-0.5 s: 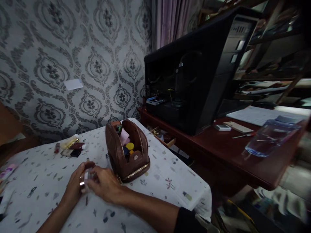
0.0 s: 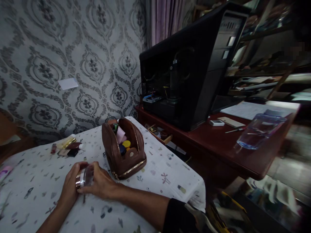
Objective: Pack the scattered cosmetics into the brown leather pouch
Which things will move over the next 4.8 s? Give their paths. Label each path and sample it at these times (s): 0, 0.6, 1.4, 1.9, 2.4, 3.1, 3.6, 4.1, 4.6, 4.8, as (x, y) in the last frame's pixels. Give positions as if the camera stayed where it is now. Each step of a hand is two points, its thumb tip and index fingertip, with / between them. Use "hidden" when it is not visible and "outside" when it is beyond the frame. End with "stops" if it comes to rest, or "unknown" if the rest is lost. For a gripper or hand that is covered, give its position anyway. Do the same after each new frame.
round clear jar with silver rim: (84, 178) (84, 182) (85, 171) (84, 175) (83, 175) (82, 171) (83, 172) (82, 176) (82, 173) (84, 172)
left hand: (80, 162)/(86, 165) (81, 164)/(85, 165) (79, 187)/(83, 158) (78, 172)/(85, 174) (73, 170)/(86, 171) (79, 180)/(86, 164) (80, 183)/(86, 164) (82, 186)/(86, 159) (84, 181)/(87, 161) (83, 178)/(85, 157)
right hand: (76, 196)/(87, 168) (80, 197)/(81, 169) (81, 178)/(89, 160) (77, 187)/(84, 164) (78, 185)/(85, 163) (80, 180)/(87, 161) (80, 180)/(86, 162) (84, 168)/(84, 168) (83, 172)/(86, 165) (82, 172)/(86, 164)

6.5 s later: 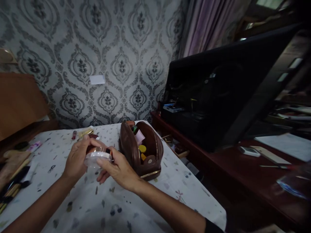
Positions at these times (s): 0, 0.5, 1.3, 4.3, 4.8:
round clear jar with silver rim: (99, 159) (128, 144) (135, 148) (138, 124) hidden
left hand: (91, 133)/(102, 148) (126, 115)/(127, 133) (143, 136)/(144, 133) (138, 131)/(139, 131) (139, 132)/(140, 132)
right hand: (96, 159)/(100, 155) (125, 146)/(131, 148) (135, 151)/(137, 143) (134, 124)/(136, 123) (151, 129)/(144, 128)

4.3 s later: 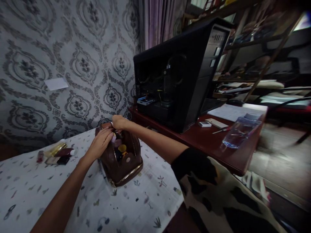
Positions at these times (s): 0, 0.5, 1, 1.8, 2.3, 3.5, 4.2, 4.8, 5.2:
beige cosmetic tube: hidden hidden outside outside outside outside outside outside (7, 180)
black and gold cosmetic tube: hidden hidden outside outside outside outside outside (1, 198) (37, 178)
slim white cosmetic stick: hidden hidden hidden hidden hidden (10, 207) (10, 207) (25, 182) (22, 185)
flat pink packet: (114, 137) (115, 139) (117, 137) (120, 139) stops
left hand: (112, 133)/(115, 132) (114, 134)/(116, 133) (112, 134)/(115, 129) (54, 157)/(48, 155) (40, 168)/(38, 168) outside outside (25, 199)/(18, 187) (38, 167)/(27, 166)
right hand: (107, 126)/(110, 124) (124, 128)/(117, 128) (118, 142)/(111, 143) (85, 200)/(75, 211) (87, 193)/(79, 201) (85, 195)/(78, 203) (86, 195)/(80, 204) (86, 196)/(78, 205) (87, 196)/(78, 206)

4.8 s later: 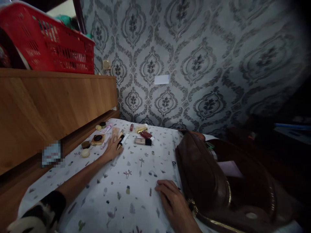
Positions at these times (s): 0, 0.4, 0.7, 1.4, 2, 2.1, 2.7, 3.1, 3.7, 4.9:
square gold compact with black center: (98, 139) (98, 139) (98, 139) (111, 149) (117, 157) (117, 158) (138, 175) (146, 181) (156, 180) (156, 178)
beige cosmetic tube: (115, 135) (120, 131) stops
black and gold cosmetic tube: (120, 140) (130, 141) stops
left hand: (122, 148)/(121, 139) (132, 134)/(127, 130) (116, 145)/(113, 139) (111, 139)/(105, 143) (120, 145)/(119, 145) (121, 147)/(119, 150) (138, 152)/(139, 156) (135, 151)/(140, 157) (150, 167)/(151, 163) (152, 155)/(151, 166)
right hand: (162, 190)/(153, 190) (163, 191)/(153, 191) (162, 191)/(152, 191) (162, 191)/(153, 193) (160, 192)/(152, 192) (160, 192)/(153, 191) (154, 197)/(151, 182) (141, 196)/(152, 167) (150, 192)/(158, 168) (155, 187)/(157, 178)

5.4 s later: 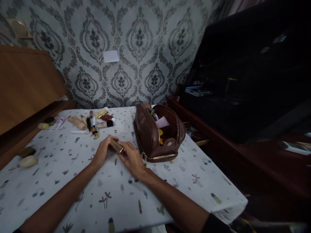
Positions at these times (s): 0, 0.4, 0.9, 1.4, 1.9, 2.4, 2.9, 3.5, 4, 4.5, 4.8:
square gold compact with black center: (117, 146) (116, 146) (116, 146) (118, 147) (119, 142) (122, 147) (118, 147) (118, 147) (118, 148) (122, 144) (126, 143)
flat pink packet: (162, 122) (162, 122) (162, 122) (162, 122) (162, 122) (162, 122) (162, 122) (159, 121) (156, 118) (156, 117) (156, 115)
left hand: (111, 137)/(117, 140) (110, 136)/(118, 140) (110, 134)/(118, 136) (114, 136)/(118, 137) (118, 131)/(122, 130) (125, 141)/(130, 138) (167, 116)/(168, 117) (160, 114)/(161, 118) (157, 112)/(156, 116) stops
right hand: (120, 154)/(116, 143) (120, 155)/(117, 151) (119, 149)/(118, 144) (121, 148)/(122, 145) (122, 146)/(125, 142) (122, 149)/(123, 143) (119, 153)/(120, 147) (119, 153)/(122, 149) (118, 154)/(122, 148) (123, 151)/(124, 146) (129, 151)/(129, 146)

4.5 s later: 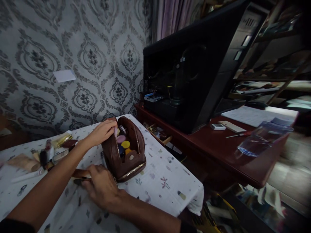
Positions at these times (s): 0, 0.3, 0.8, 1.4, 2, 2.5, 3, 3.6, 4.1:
square gold compact with black center: (81, 175) (85, 173) (87, 164) (109, 132) (116, 129) (123, 124) hidden hidden hidden
left hand: (114, 127)/(115, 131) (113, 128)/(115, 131) (112, 128)/(114, 131) (114, 131)/(116, 129) (114, 133)/(119, 128) (112, 134)/(116, 130) stops
right hand: (83, 184)/(85, 175) (89, 181)/(88, 175) (93, 171)/(93, 160) (113, 133)/(116, 118) (121, 130)/(122, 117) (126, 129)/(123, 122) (124, 132)/(123, 127) (126, 139)/(124, 130) (122, 137)/(123, 129)

